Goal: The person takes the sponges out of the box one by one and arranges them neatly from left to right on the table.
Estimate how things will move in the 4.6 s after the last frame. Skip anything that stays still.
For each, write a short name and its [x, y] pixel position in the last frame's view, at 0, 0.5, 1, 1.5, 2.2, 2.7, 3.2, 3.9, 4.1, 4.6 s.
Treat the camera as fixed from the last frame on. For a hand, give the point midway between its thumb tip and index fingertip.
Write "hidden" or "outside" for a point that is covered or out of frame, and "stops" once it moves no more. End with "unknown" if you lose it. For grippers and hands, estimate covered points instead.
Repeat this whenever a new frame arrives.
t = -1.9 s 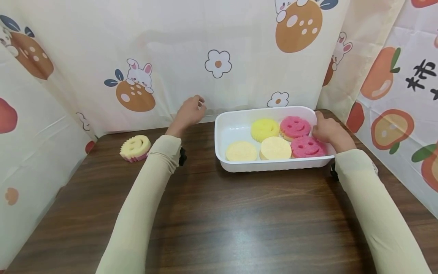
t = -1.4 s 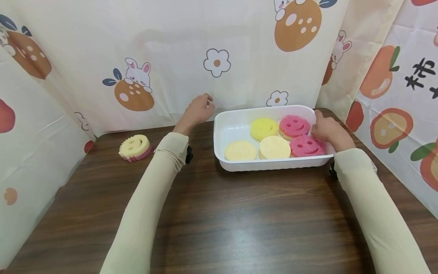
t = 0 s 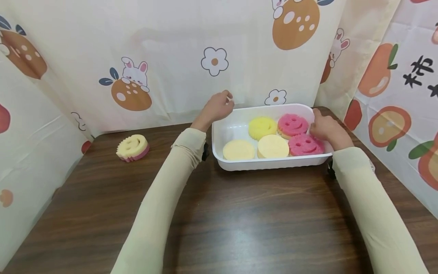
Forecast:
left hand: [233, 98] [238, 98] [243, 96] [248, 98] [253, 101] [253, 103] [256, 107] [261, 112] stops

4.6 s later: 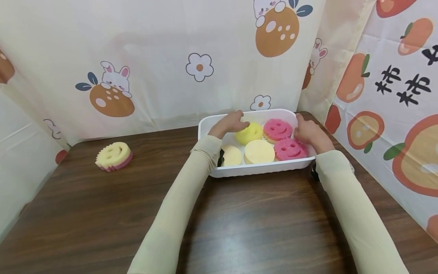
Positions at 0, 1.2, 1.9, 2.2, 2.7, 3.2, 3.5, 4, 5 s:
left hand: [247, 119] [247, 125] [247, 127] [247, 129] [246, 129] [247, 126] [246, 122] [244, 119] [244, 118]

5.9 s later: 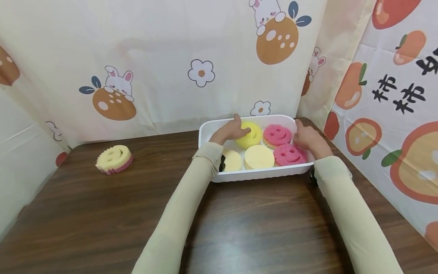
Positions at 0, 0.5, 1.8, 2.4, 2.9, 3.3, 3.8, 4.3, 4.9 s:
bright yellow smiley sponge: [248, 134] [248, 134] [244, 128] [238, 125] [231, 122] [226, 121] [219, 120] [212, 122] [202, 122]
left hand: [244, 121] [245, 124] [241, 118] [235, 115] [228, 111] [222, 111] [216, 109] [208, 111] [196, 110]

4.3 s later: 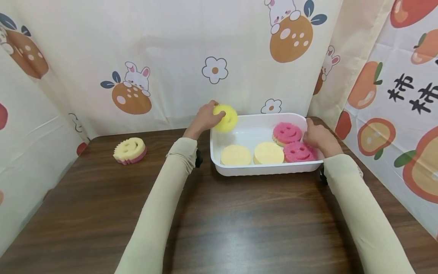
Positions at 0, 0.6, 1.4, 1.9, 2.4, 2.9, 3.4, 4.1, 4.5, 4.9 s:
bright yellow smiley sponge: [224, 118] [214, 118] [196, 122] [191, 129] [180, 136] [174, 139] [168, 142] [166, 145] stops
left hand: [221, 107] [209, 106] [191, 111] [185, 118] [174, 126] [168, 128] [163, 131] [161, 133] [160, 135] [160, 136]

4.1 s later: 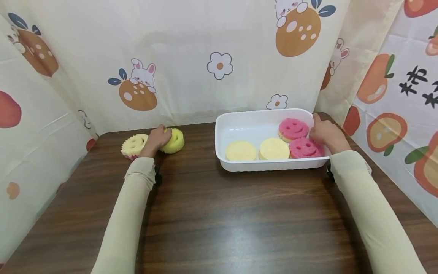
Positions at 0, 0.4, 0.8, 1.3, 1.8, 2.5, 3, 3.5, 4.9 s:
left hand: [166, 129] [166, 132] [166, 133] [164, 128] [163, 125] [167, 120] [176, 114] [185, 105] [219, 97]

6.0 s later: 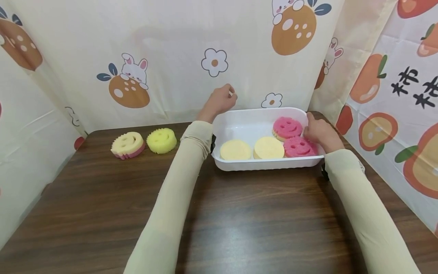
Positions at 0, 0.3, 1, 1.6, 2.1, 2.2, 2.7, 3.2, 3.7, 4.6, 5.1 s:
left hand: [234, 93] [240, 93] [251, 97] [260, 102] [268, 108] [270, 108] [279, 108] [279, 115] [282, 116] [283, 118] [285, 119]

